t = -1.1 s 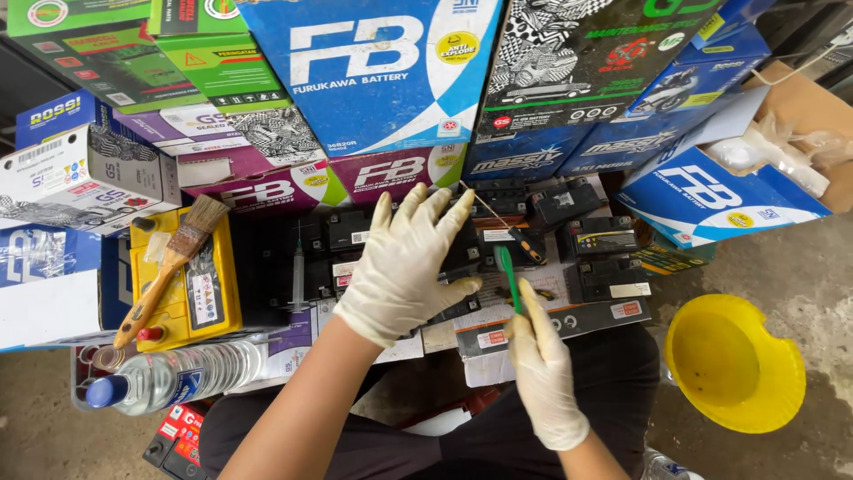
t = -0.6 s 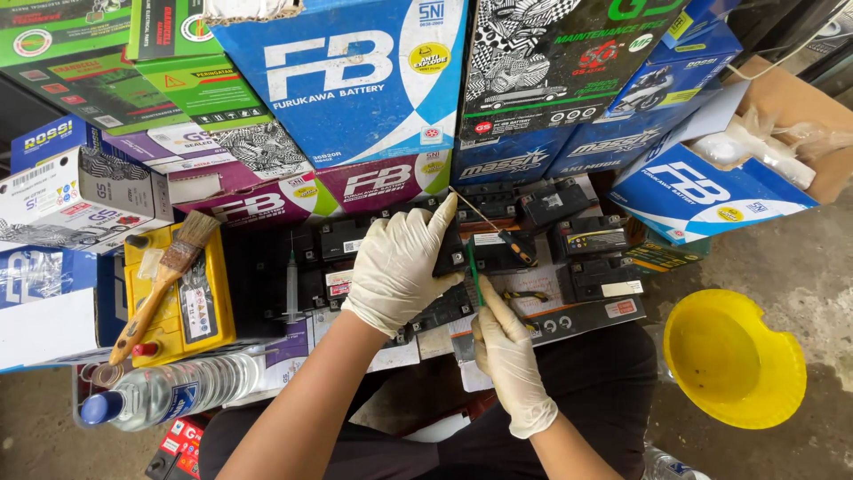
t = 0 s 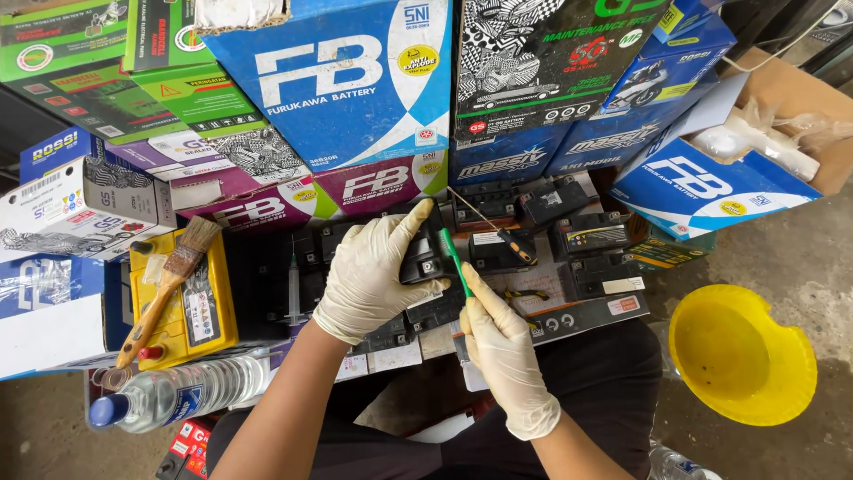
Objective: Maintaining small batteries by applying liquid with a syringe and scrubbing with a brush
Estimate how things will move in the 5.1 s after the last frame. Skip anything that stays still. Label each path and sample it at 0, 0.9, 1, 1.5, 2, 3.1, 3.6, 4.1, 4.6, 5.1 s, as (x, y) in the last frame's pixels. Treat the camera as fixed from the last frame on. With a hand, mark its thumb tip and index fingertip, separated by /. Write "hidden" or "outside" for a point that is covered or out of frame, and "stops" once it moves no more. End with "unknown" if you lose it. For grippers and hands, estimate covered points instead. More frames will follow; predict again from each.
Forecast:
green toothbrush: (458, 267) (474, 290) (474, 271) (471, 273) (470, 280) (468, 260) (467, 275) (468, 272) (480, 262) (472, 271)
small black battery: (405, 256) (422, 261) (424, 261) (426, 261) (426, 260) (430, 259) (428, 260) stops
left hand: (448, 285)/(427, 202) (454, 291)/(448, 206) (458, 290)/(453, 205) (457, 289)/(454, 204) (461, 288)/(454, 203) (461, 287)/(457, 203) (458, 288)/(456, 205) (455, 292)/(453, 207) (473, 296)/(442, 191) (428, 243)/(430, 206)
right hand: (471, 304)/(465, 266) (486, 325)/(479, 288) (485, 305)/(476, 270) (480, 311)/(477, 276) (480, 321)/(476, 285) (474, 286)/(470, 257) (472, 307)/(468, 274) (475, 307)/(472, 277) (486, 307)/(490, 270) (481, 317)/(484, 280)

